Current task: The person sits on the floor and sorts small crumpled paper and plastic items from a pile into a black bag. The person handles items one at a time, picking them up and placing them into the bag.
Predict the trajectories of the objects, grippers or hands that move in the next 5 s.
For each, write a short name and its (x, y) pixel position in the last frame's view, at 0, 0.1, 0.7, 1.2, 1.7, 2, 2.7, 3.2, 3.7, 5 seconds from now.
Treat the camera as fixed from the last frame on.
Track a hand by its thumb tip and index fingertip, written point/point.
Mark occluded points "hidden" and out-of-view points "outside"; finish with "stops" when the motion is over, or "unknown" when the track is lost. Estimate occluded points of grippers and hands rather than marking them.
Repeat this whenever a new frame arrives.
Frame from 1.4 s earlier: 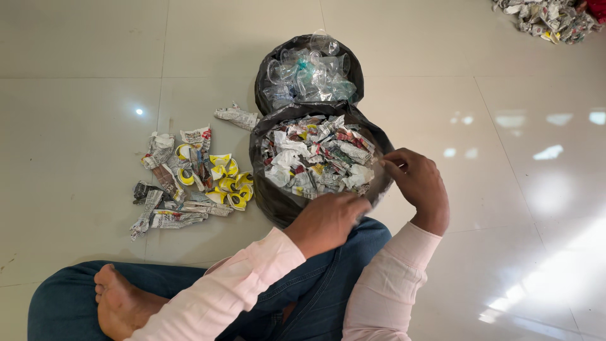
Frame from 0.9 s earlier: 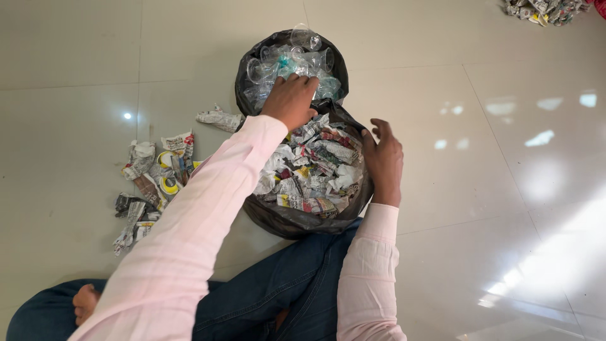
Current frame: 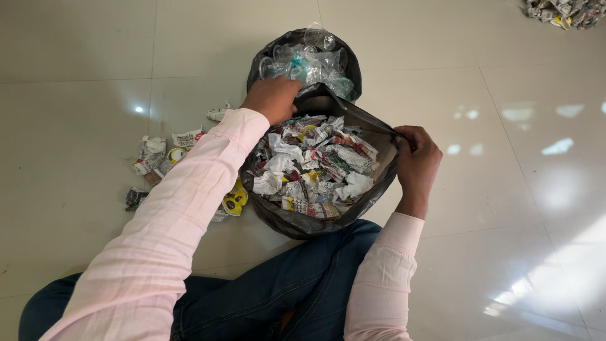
black bag of crumpled paper: (318, 165) (318, 165) (321, 162) (320, 161) (318, 162) (320, 159) (318, 165) (306, 163) stops
rolled crumpled newspaper piece: (219, 114) (219, 114) (219, 114) (219, 114) (219, 114) (219, 114) (219, 114) (219, 114) (219, 114) (182, 164)
left hand: (298, 108)/(295, 90) (287, 98)/(286, 91) (265, 126)/(250, 96) (248, 162)/(261, 145) (256, 160)/(250, 134) (275, 150)/(274, 126) (251, 134)/(252, 116) (179, 210)/(174, 199) (185, 199)/(184, 191) (203, 190)/(202, 187)
right hand: (401, 137)/(399, 130) (402, 137)/(400, 129) (397, 157)/(413, 132) (383, 148)/(383, 139) (374, 138)/(378, 127) (358, 142)/(347, 129) (370, 137)/(377, 127) (225, 218)/(217, 215) (225, 212)/(223, 203) (191, 157)/(172, 156)

